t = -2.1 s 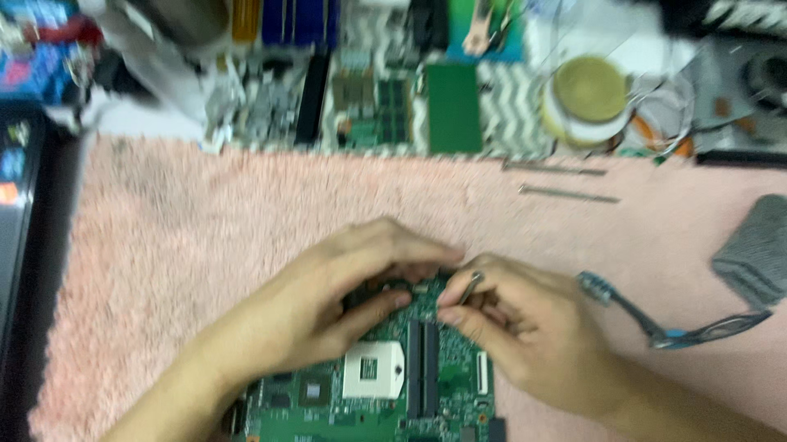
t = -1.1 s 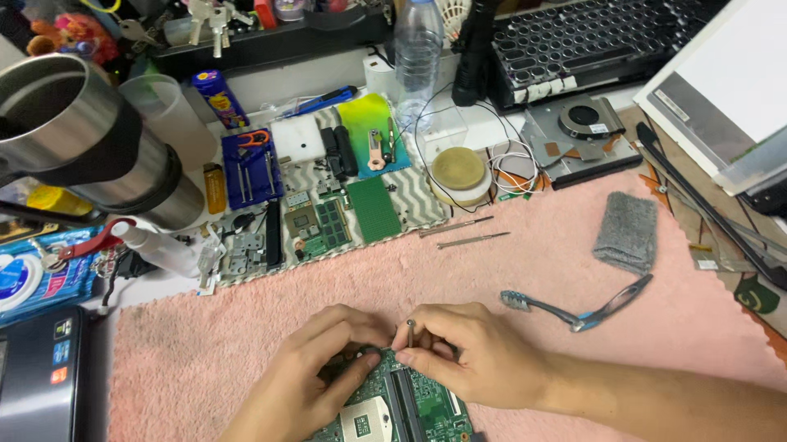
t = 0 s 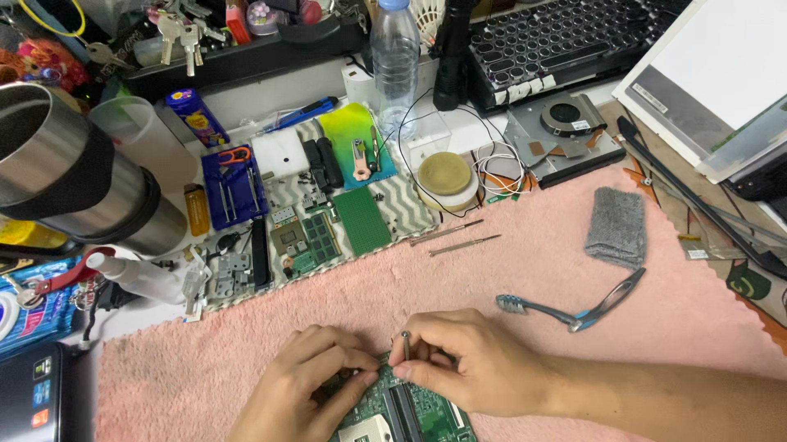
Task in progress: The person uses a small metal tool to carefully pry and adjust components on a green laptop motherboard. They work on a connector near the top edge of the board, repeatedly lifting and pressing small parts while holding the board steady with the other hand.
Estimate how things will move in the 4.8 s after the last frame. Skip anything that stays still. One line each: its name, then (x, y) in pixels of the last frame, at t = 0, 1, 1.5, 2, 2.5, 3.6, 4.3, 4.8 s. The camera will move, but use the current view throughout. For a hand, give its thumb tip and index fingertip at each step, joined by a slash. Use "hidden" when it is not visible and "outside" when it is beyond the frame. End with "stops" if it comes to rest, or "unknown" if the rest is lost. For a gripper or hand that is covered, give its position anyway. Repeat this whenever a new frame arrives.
small silver precision screwdriver: (406, 347) (408, 343) (415, 344) (422, 340) (421, 343) (419, 350) (419, 351) (421, 357)
left hand: (375, 377)/(376, 372) (376, 378)/(377, 374) (364, 383)/(364, 375) (360, 384)/(361, 379) (363, 386)/(364, 376) stops
right hand: (397, 371)/(400, 369) (395, 368)/(400, 368) (405, 367)/(404, 370) (414, 367)/(411, 362) (411, 371)/(407, 363) (406, 379)/(406, 370) (407, 382)/(406, 371) (407, 387)/(403, 375)

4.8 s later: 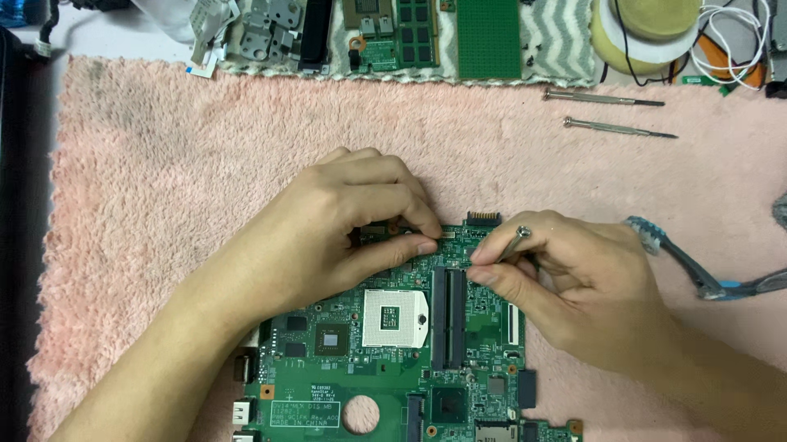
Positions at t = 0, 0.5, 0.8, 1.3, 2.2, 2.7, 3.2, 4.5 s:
small silver precision screwdriver: (510, 248) (508, 254) (506, 247) (496, 243) (491, 246) (496, 242) (503, 241) (506, 252)
left hand: (436, 258)/(438, 246) (439, 253)/(443, 232) (393, 250)/(515, 214) (447, 243)/(507, 212) (444, 238)/(503, 217) (443, 241)/(509, 210) (428, 239)/(510, 210) (435, 243)/(496, 208)
right hand: (474, 275)/(476, 259) (471, 278)/(473, 270) (476, 275)/(478, 260) (470, 270)/(469, 255) (464, 275)/(467, 270) (470, 269)/(469, 256) (475, 271)/(471, 253) (473, 278)/(475, 276)

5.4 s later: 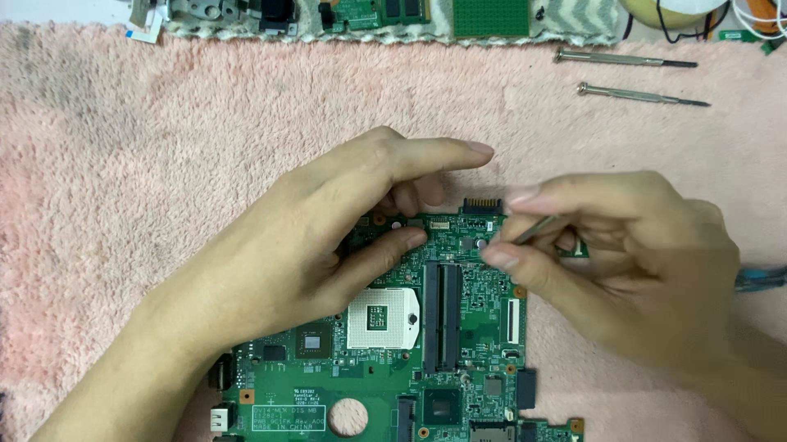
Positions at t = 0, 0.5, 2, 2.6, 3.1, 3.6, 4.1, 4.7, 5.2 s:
small silver precision screwdriver: (531, 232) (510, 233) (508, 228) (509, 232) (510, 235) (507, 242) (508, 244) (509, 253) (517, 249)
left hand: (427, 237)/(479, 159) (425, 236)/(479, 162) (417, 235)/(437, 218) (414, 233)/(435, 220) (414, 232)/(432, 219) (415, 235)/(432, 222) (415, 233)/(432, 220) (412, 230)/(426, 224) (420, 234)/(422, 223)
right hand: (498, 250)/(523, 196) (478, 265)/(499, 195) (475, 266)/(490, 196) (479, 268)/(492, 202) (482, 270)/(492, 205) (475, 280)/(488, 216) (473, 277)/(490, 214) (478, 284)/(491, 243) (482, 282)/(496, 228)

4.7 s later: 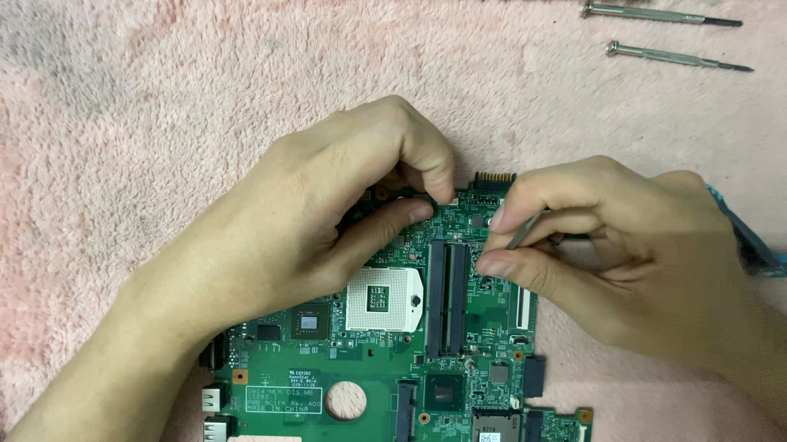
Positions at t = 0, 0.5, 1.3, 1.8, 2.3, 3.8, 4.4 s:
small silver precision screwdriver: (523, 232) (532, 228) (534, 247) hidden hidden hidden hidden
left hand: (418, 204)/(433, 197) (426, 209)/(429, 195) (417, 216)/(435, 199) (415, 213)/(430, 203) (409, 215)/(427, 201) (410, 214)/(436, 203) (416, 202)/(445, 210)
right hand: (488, 265)/(503, 220) (492, 263)/(509, 205) (497, 278)/(521, 217) (492, 289)/(505, 269) (489, 293)/(503, 269) (512, 297)/(547, 325) (506, 289)/(566, 324)

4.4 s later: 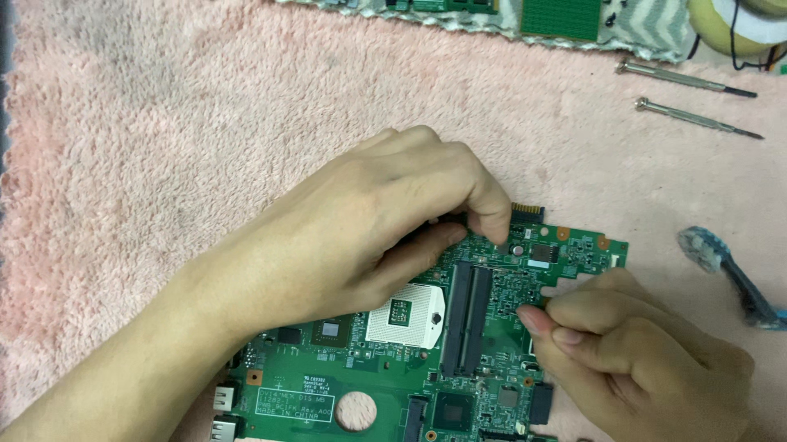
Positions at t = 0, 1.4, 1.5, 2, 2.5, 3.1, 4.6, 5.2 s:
small silver precision screwdriver: hidden hidden hidden hidden hidden (620, 256) (554, 269) (558, 260)
left hand: (461, 227)/(492, 238) (459, 228)/(493, 229) (459, 226)/(494, 227) (462, 227)/(492, 227) (468, 230)/(498, 231) (468, 228)/(499, 224) (413, 233)/(600, 241) (405, 247)/(584, 230)
right hand: (524, 317)/(584, 356) (530, 318)/(570, 347) (533, 314)/(574, 352) (514, 322)/(592, 366) (524, 323)/(600, 361) (628, 259)/(603, 232) (526, 284)/(534, 267) (522, 281)/(526, 262)

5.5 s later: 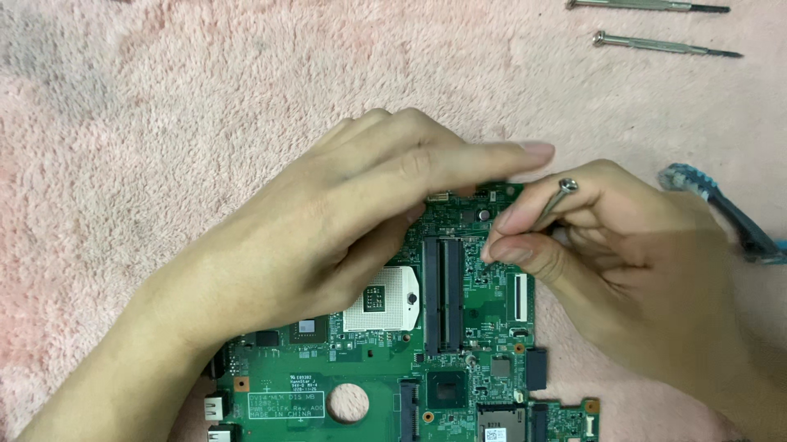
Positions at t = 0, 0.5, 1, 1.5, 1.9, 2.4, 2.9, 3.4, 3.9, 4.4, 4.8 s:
small silver precision screwdriver: (548, 209) (547, 215) (546, 213) (547, 209) (541, 211) (555, 206) (556, 225) (570, 275) (576, 235) (588, 288) (606, 299)
left hand: (413, 206)/(523, 157) (425, 200)/(505, 144) (425, 203)/(502, 150) (424, 203)/(505, 150) (379, 222)/(523, 180) (401, 208)/(508, 163) (402, 212)/(511, 172) (398, 211)/(504, 175) (400, 211)/(505, 175) (409, 210)/(507, 170) (409, 206)/(509, 170)
right hand: (499, 236)/(507, 225) (494, 251)/(500, 237) (496, 249)/(502, 232) (496, 240)/(510, 234) (495, 243)/(505, 229) (502, 238)/(511, 227) (500, 256)/(508, 242) (506, 285)/(506, 276) (511, 259)/(532, 243) (523, 289)/(527, 273) (536, 292)/(532, 284)

